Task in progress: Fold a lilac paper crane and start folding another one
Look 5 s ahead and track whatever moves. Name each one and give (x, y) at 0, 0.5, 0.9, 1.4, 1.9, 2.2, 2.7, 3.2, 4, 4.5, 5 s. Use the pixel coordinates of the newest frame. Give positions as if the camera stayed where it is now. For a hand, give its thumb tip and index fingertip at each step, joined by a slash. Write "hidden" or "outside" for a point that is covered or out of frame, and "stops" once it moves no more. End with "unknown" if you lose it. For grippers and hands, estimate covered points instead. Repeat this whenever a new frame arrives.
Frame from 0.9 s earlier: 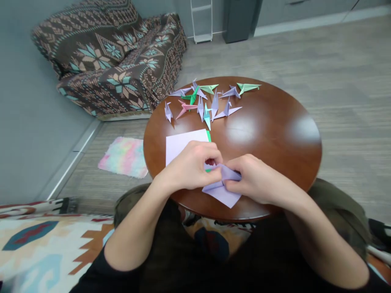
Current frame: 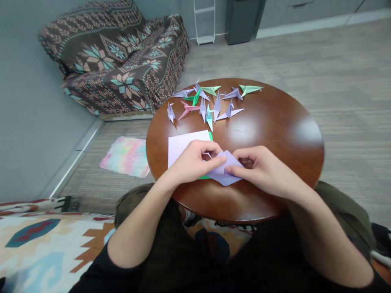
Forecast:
folded lilac origami paper: (224, 168) (228, 167) (225, 163) (220, 153) (225, 143) (224, 148) (224, 153) (221, 155) (225, 151) (218, 156) (221, 164)
left hand: (227, 159)/(220, 167) (233, 156)/(220, 164) (234, 160)/(225, 155) (227, 149)/(215, 135) (234, 151)/(225, 157) (228, 149)/(222, 157) (232, 150)/(223, 156) (218, 140)/(220, 144) (228, 158)/(222, 156) (224, 166)/(219, 164) (216, 169)/(211, 171)
right hand: (229, 171)/(235, 177) (226, 171)/(225, 165) (228, 161)/(232, 167) (231, 164)/(237, 169) (221, 162)/(224, 167) (219, 168)/(224, 175) (219, 170)/(224, 175) (218, 172)/(224, 179) (220, 171)/(224, 177) (223, 171)/(228, 179) (231, 175)/(241, 185)

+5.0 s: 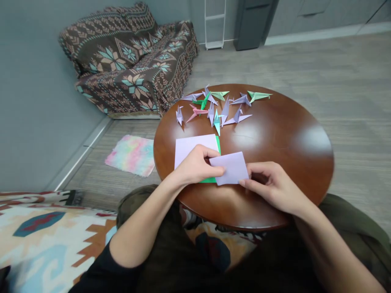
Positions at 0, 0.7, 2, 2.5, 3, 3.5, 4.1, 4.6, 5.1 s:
folded lilac origami paper: (229, 168) (234, 175) (242, 169) (239, 170) (242, 167) (240, 171) (231, 161) (236, 159) (242, 161)
left hand: (224, 173)/(218, 175) (211, 172)/(214, 173) (232, 174)/(228, 177) (231, 173)/(230, 175) (232, 172)/(231, 174) (234, 174)/(230, 175) (230, 163)/(222, 166) (231, 162)/(225, 164) (229, 161)/(240, 158)
right hand: (239, 180)/(249, 191) (244, 184)/(251, 192) (237, 175)/(238, 179) (240, 175)/(238, 178) (240, 172)/(238, 173) (240, 175)/(236, 176) (245, 171)/(248, 175) (245, 163)/(248, 170) (249, 161)/(249, 167)

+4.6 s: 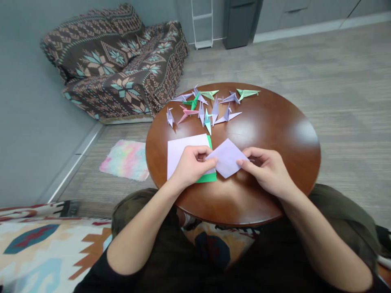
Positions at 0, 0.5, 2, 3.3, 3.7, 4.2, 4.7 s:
folded lilac origami paper: (227, 158) (232, 159) (229, 162) (233, 158) (231, 166) (233, 164) (229, 162)
left hand: (221, 161)/(216, 164) (219, 161)/(229, 157) (229, 155)/(219, 157) (234, 162)/(238, 156) (235, 164)/(232, 171) (233, 173)/(238, 164) (232, 174)/(238, 158)
right hand: (235, 162)/(238, 168) (238, 159)/(240, 165) (251, 146)/(250, 149) (241, 156)/(246, 157) (235, 159)/(239, 157) (243, 159)/(241, 159) (251, 156)/(248, 158)

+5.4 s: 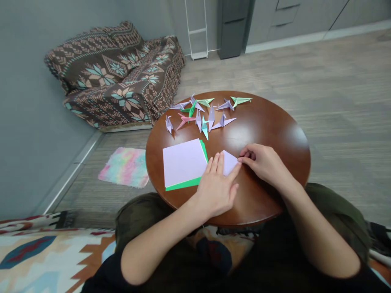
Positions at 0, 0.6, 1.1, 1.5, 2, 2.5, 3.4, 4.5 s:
folded lilac origami paper: (225, 165) (226, 166) (226, 167) (229, 166) (238, 170) (236, 171) (237, 170) (233, 169)
left hand: (237, 186)/(238, 162) (226, 170)/(229, 160) (231, 174)/(229, 159) (229, 176)/(236, 163) (232, 187)/(243, 181) (248, 211)/(235, 178) (246, 208)/(236, 175) (225, 174)/(226, 161)
right hand: (241, 158)/(242, 158) (241, 158)/(242, 158) (237, 167)/(240, 164) (249, 155)/(248, 157) (239, 165)/(237, 168) (227, 165)/(236, 167) (227, 153)/(236, 161) (231, 170)/(233, 168)

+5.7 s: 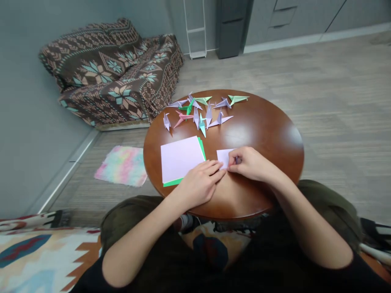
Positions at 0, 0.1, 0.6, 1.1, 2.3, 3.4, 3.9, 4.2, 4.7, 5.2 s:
folded lilac origami paper: (229, 160) (229, 161) (230, 159) (230, 160) (221, 147) (200, 152) (212, 160) (213, 153) (226, 145) (224, 160)
left hand: (212, 182)/(226, 171) (212, 182)/(226, 171) (212, 180)/(226, 173) (213, 170)/(220, 170) (217, 153)/(214, 155) (200, 155)/(205, 133) (215, 159)/(212, 133) (202, 154)/(201, 127) (205, 158)/(202, 141) (225, 165)/(217, 160)
right hand: (231, 168)/(234, 170) (232, 168)/(235, 171) (252, 164)/(256, 167) (231, 161)/(233, 153) (229, 150)/(236, 163) (218, 170)/(231, 178) (221, 158)/(225, 166) (231, 149)/(235, 160) (229, 145)/(232, 156) (220, 158)/(221, 160)

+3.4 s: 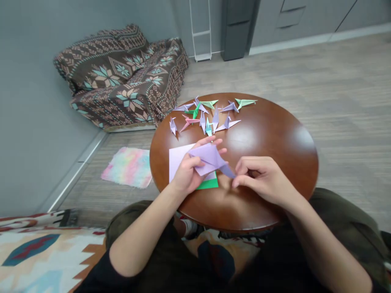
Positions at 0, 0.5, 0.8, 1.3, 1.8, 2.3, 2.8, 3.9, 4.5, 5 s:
folded lilac origami paper: (209, 159) (221, 167) (222, 160) (236, 152) (234, 167) (228, 158) stops
left hand: (209, 162)/(214, 139) (224, 166)/(222, 139) (211, 161)/(210, 133) (216, 167)/(211, 147) (236, 174)/(226, 167) (231, 163)/(224, 162) (230, 163)/(224, 159) (230, 164)/(229, 157) stops
right hand: (228, 179)/(242, 187) (230, 165)/(234, 173) (241, 156)/(245, 167) (239, 152)/(242, 163) (230, 166)/(231, 167) (230, 168)/(232, 162) (235, 164)/(234, 165) (235, 165)/(235, 166) stops

